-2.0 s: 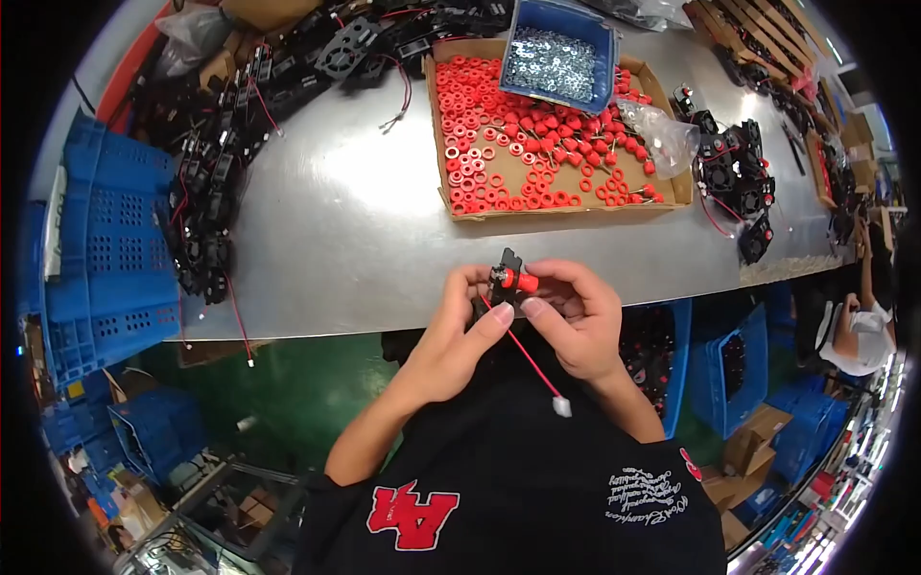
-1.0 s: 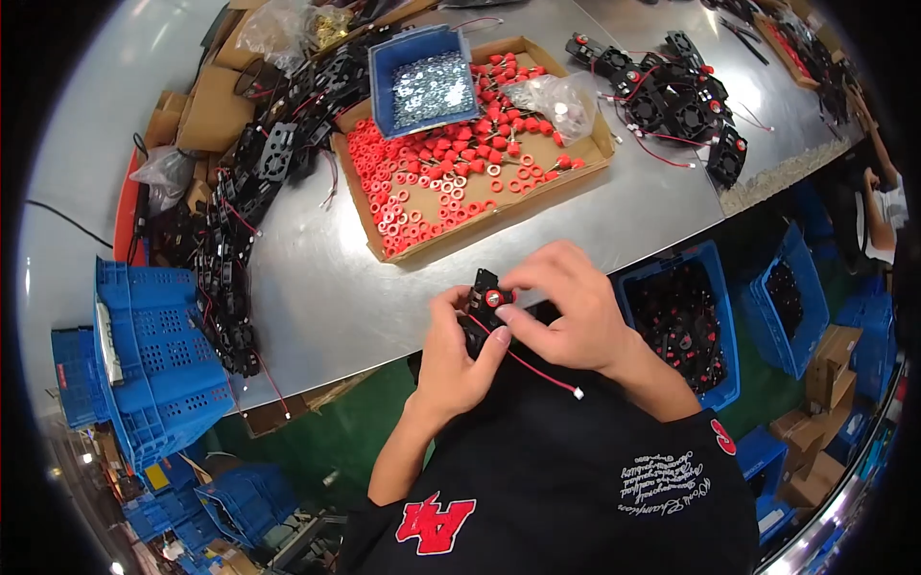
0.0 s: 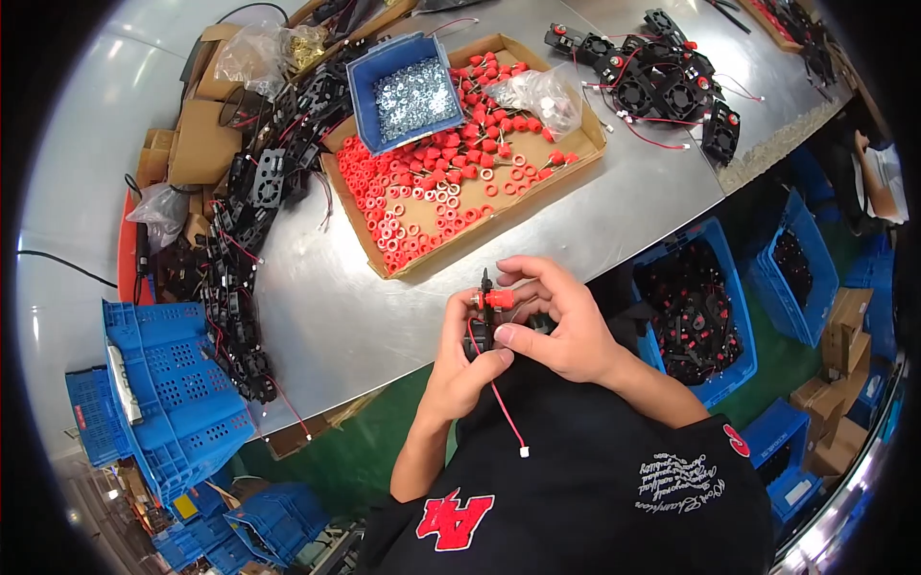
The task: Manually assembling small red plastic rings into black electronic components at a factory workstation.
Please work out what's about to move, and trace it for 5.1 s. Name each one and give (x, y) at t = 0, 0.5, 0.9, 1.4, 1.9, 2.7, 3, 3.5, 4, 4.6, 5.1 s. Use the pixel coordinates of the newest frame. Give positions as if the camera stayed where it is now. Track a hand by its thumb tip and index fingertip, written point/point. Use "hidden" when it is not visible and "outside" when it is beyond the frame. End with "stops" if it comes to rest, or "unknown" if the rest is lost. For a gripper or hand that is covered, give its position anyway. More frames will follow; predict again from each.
black fan assembly with red wire: (486, 313) (523, 300) (731, 115) hidden hidden hidden hidden hidden hidden hidden hidden
black fan assembly with red wire: (269, 178) (269, 178) (269, 178) (269, 178) (271, 183) (436, 316) (436, 328) (415, 352) (400, 344) (386, 353) (384, 347)
red cone knob with metal shaft: hidden hidden hidden hidden hidden hidden hidden (532, 125) (427, 318) (416, 328) (422, 327)
left hand: (512, 353)/(495, 291) (539, 342)/(488, 277) (490, 317)/(481, 306) (400, 288)/(390, 284) (284, 201)/(260, 203) (456, 348)/(347, 343) (473, 347)/(429, 295) (447, 363)/(453, 322) (424, 322)/(425, 305) (411, 334)/(403, 319) (424, 331)/(402, 317)
right hand: (506, 335)/(504, 269) (522, 321)/(526, 251) (725, 102)/(741, 80) (773, 102)/(777, 96) (611, 241)/(616, 220) (443, 303)/(450, 284) (483, 235)/(490, 236) (539, 129)/(543, 117) (441, 320)/(430, 302) (407, 236)/(407, 226) (452, 302)/(426, 278)

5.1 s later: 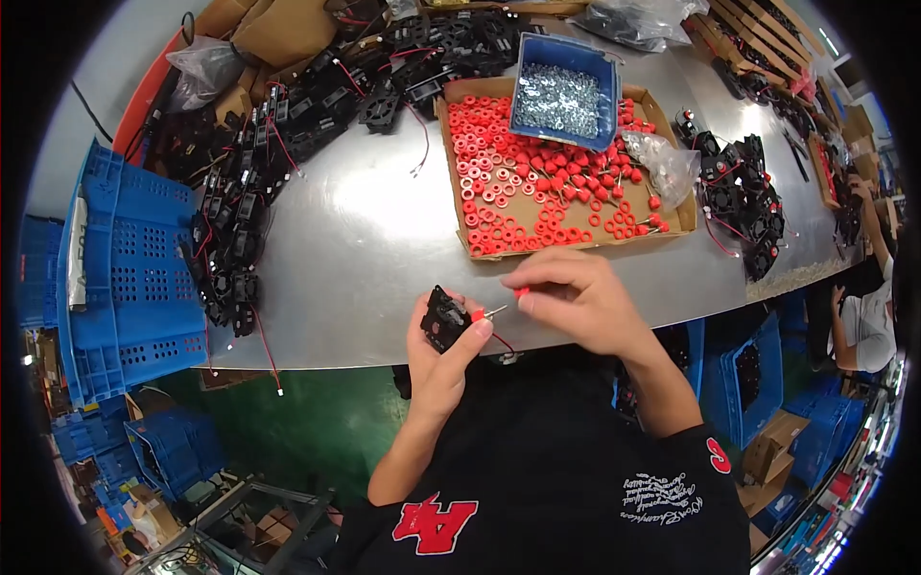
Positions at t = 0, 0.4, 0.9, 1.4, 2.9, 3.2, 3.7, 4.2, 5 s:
black fan assembly with red wire: (448, 323) (469, 331) (477, 328) (504, 329) (508, 315) (529, 305) (522, 301) stops
red cone knob with metal shaft: (482, 315) (500, 323) (508, 328) hidden (516, 308) (524, 297) (526, 300) (527, 300) hidden
small red plastic ring: (522, 293) (526, 315) (514, 326) hidden (508, 305) hidden hidden hidden hidden
left hand: (486, 321)/(461, 298) (509, 330)/(481, 305) (510, 333)/(493, 306) (543, 353)/(527, 303) (498, 321)/(496, 293) (525, 318)/(503, 285) stops
right hand: (531, 303)/(514, 270) (540, 324)/(526, 274) (518, 338)/(507, 319) (535, 327)/(519, 305) (528, 321)/(528, 301) (540, 309)/(556, 257) (551, 222)/(545, 204) (527, 191)/(531, 191) (586, 165)/(586, 156)

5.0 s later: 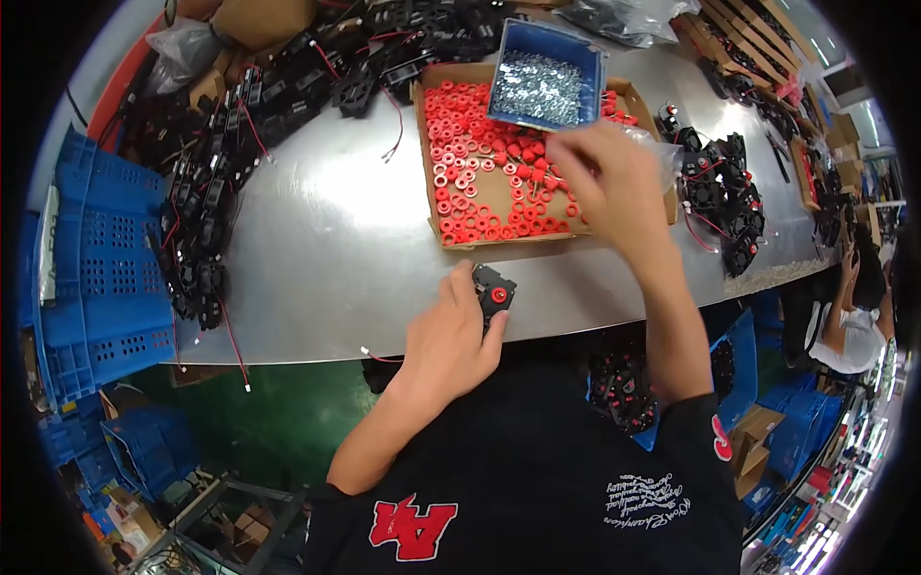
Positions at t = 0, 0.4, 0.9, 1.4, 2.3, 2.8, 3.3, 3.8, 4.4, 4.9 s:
left hand: (504, 312)/(473, 272) (501, 310)/(464, 279) (500, 315)/(470, 285) (501, 314)/(469, 285) (500, 314)/(468, 283) (498, 315)/(466, 286) (503, 315)/(473, 286) (499, 315)/(469, 288) (502, 313)/(470, 285) (508, 317)/(477, 292)
right hand: (568, 152)/(569, 143) (671, 162)/(675, 159) (651, 163)/(656, 162) (645, 169)/(650, 161) (655, 170)/(655, 177) (606, 230)/(588, 220) (510, 293)/(507, 287) (564, 128)/(567, 119) (565, 92)/(566, 93) (523, 298)/(517, 286)

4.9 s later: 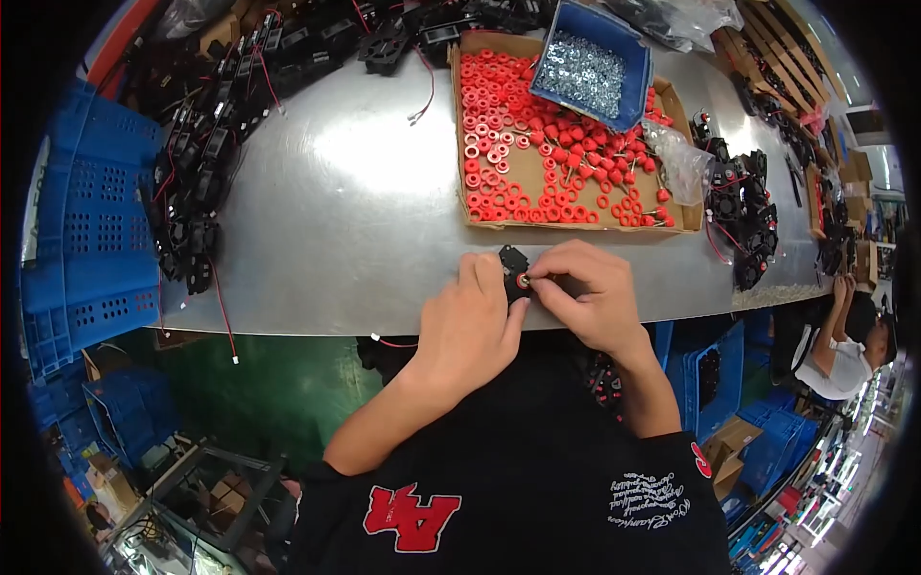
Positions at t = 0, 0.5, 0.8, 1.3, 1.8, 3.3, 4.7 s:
right hand: (541, 284)/(538, 272) (542, 297)/(526, 277) (544, 291)/(535, 278) (534, 294)/(548, 280) (548, 295)/(550, 281) (541, 289)/(532, 274) (546, 290)/(567, 287)

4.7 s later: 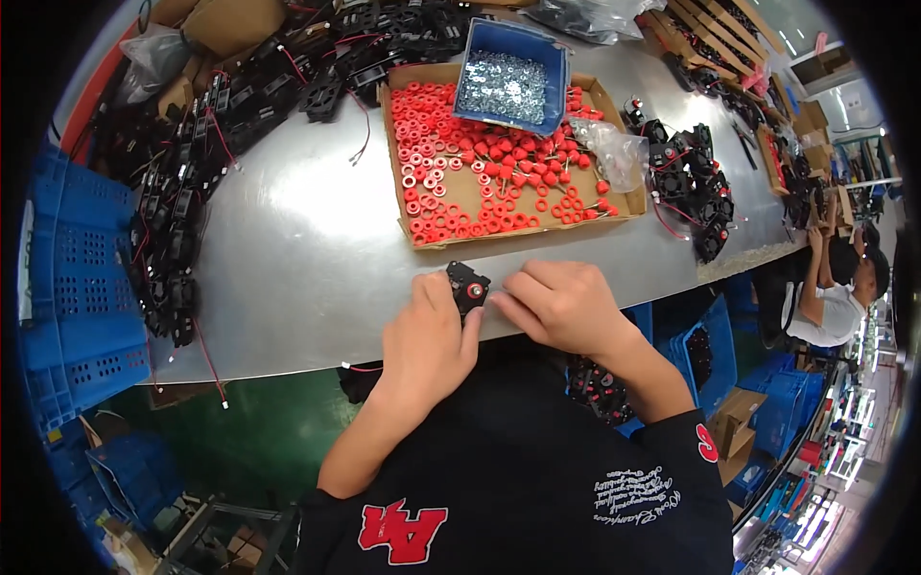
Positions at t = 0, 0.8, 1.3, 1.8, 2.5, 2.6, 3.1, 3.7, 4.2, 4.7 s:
black fan assembly with red wire: (466, 290) (457, 291) (519, 320) (708, 189) hidden hidden hidden hidden hidden hidden
black fan assembly with red wire: (322, 96) (322, 96) (322, 96) (322, 96) (292, 168) (320, 183) (472, 301) (446, 309) (423, 322) (424, 319)
red cone knob with metal shaft: hidden hidden hidden hidden hidden hidden hidden hidden (583, 168) (458, 319)
small red plastic ring: (473, 290) (465, 287) (539, 292) hidden hidden hidden hidden hidden hidden hidden
small silver nut: (473, 290) (465, 287) (542, 293) hidden hidden hidden hidden hidden hidden hidden
left hand: (476, 312)/(445, 281) (473, 307)/(436, 281) (541, 355)/(498, 285) (364, 211)/(346, 200) (276, 180)/(271, 187) (275, 211)/(293, 212) (428, 347)/(379, 349) (469, 338)/(444, 290) (455, 334)/(458, 310) (447, 316)/(450, 300)
right hand: (502, 301)/(522, 295) (506, 305)/(497, 296) (532, 304)/(529, 266) (695, 195)/(722, 187) (541, 307)/(551, 282) (508, 321)/(511, 292) (484, 295)/(480, 271) (533, 215)/(534, 201) (583, 175)/(591, 171) (477, 314)/(478, 294)

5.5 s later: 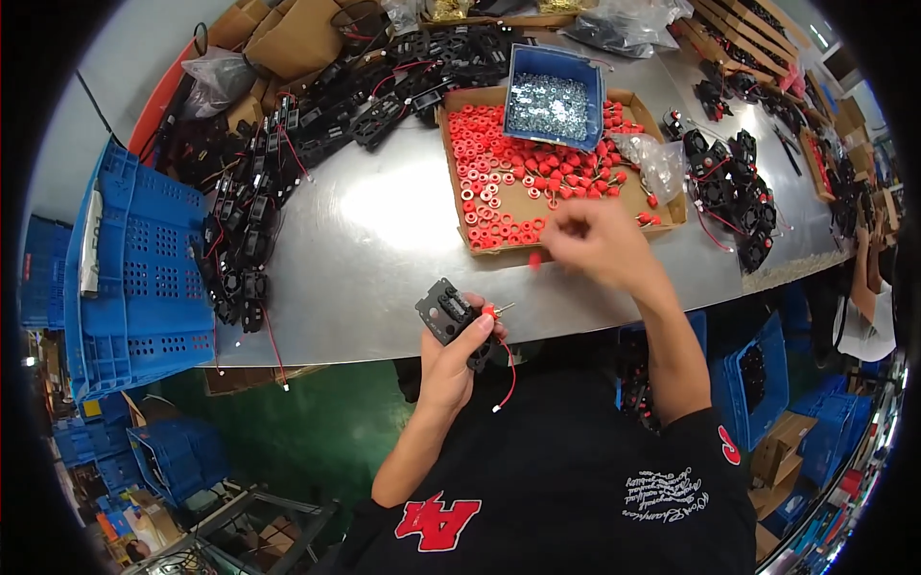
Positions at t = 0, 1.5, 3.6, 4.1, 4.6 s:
black fan assembly with red wire: (453, 322) (361, 390) (518, 321) (515, 309) (523, 300)
red cone knob with metal shaft: (491, 310) (359, 387) (532, 311) (529, 311) (521, 302)
small red plastic ring: (535, 260) hidden (527, 308) (519, 308) hidden
left hand: (489, 317)/(483, 299) (353, 393)/(357, 373) (528, 341)/(531, 305) (521, 324)/(513, 294) (529, 320)/(497, 286)
right hand: (551, 243)/(553, 241) (525, 349)/(526, 337) (536, 321)/(533, 296) (541, 323)/(536, 294) (539, 317)/(547, 266)

